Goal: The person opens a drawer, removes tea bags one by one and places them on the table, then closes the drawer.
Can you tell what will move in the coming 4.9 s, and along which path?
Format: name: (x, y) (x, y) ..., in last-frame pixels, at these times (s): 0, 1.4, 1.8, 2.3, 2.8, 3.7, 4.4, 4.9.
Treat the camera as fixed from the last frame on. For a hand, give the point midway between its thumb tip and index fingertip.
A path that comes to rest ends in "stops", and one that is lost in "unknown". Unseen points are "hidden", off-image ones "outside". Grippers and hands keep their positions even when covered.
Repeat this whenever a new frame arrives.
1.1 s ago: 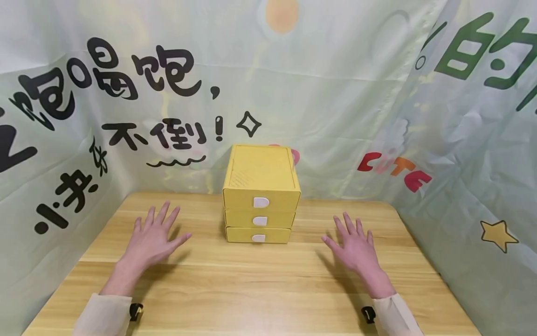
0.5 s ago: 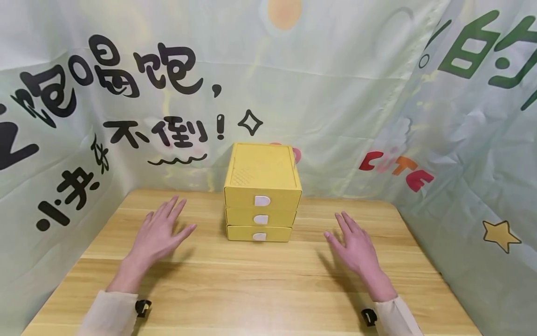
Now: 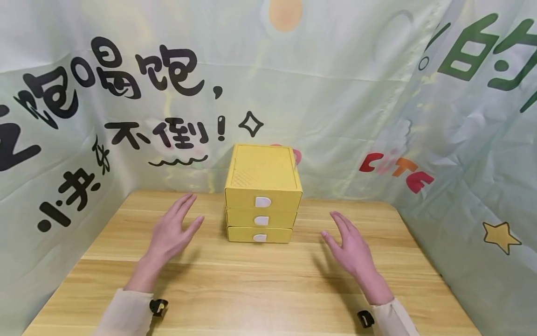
left hand: (202, 206) (225, 180) (229, 180) (229, 183) unknown
right hand: (332, 222) (300, 219) (284, 215) (269, 212) (264, 205) (264, 203) (265, 210) (265, 214)

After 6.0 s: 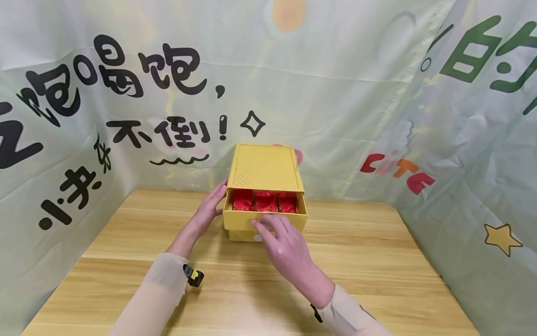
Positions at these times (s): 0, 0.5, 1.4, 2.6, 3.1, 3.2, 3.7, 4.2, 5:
right hand: (264, 225) (263, 232) (265, 237) (282, 209) (283, 214) (284, 216) (287, 220) (289, 221) (290, 217)

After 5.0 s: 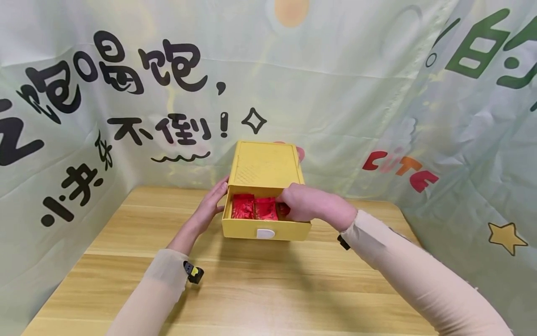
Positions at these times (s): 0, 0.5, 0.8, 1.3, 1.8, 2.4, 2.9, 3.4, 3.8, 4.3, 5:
red foil tea bag: (284, 209) (284, 206) (284, 204) (289, 203) (295, 204) (302, 202) (309, 197) (317, 194) (316, 199) (313, 197) hidden
right hand: (291, 215) (290, 212) (286, 209) (288, 204) (295, 206) (304, 204) (312, 203) (322, 204) (321, 207) (319, 207) (314, 207)

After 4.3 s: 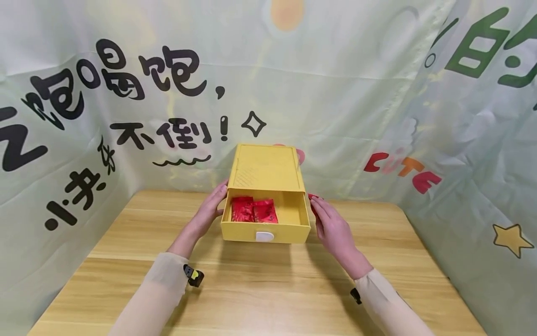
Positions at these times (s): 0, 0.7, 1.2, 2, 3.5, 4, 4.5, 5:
red foil tea bag: (313, 199) hidden hidden hidden (310, 211) stops

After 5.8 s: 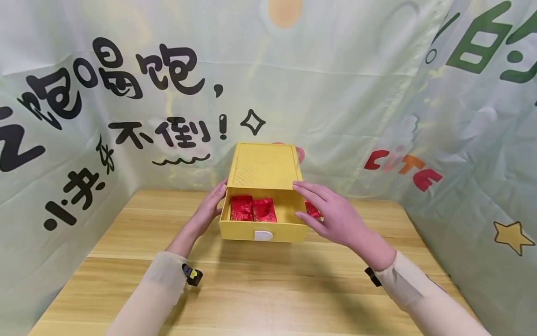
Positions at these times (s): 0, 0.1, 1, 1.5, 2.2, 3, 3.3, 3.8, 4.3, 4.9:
red foil tea bag: (263, 210) (263, 210) (263, 210) (263, 210) (265, 212) (268, 205) (268, 206) (270, 204) (274, 204) (279, 202)
right hand: (300, 203) (295, 203) (273, 213) (270, 215) (267, 217) (270, 210) (268, 210) (274, 208) (276, 207) (281, 204)

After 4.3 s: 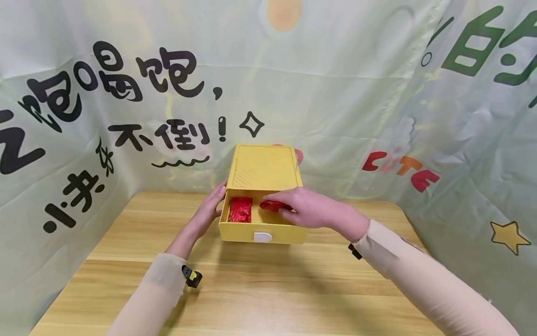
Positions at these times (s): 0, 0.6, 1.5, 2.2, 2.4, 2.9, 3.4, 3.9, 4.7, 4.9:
red foil tea bag: (274, 205) (278, 203) (292, 198) (311, 199) (315, 202) (322, 206) (328, 206) stops
right hand: (275, 207) (280, 205) (300, 202) (319, 204) (323, 206) (331, 208) (338, 210) (342, 212) (339, 212) (337, 212)

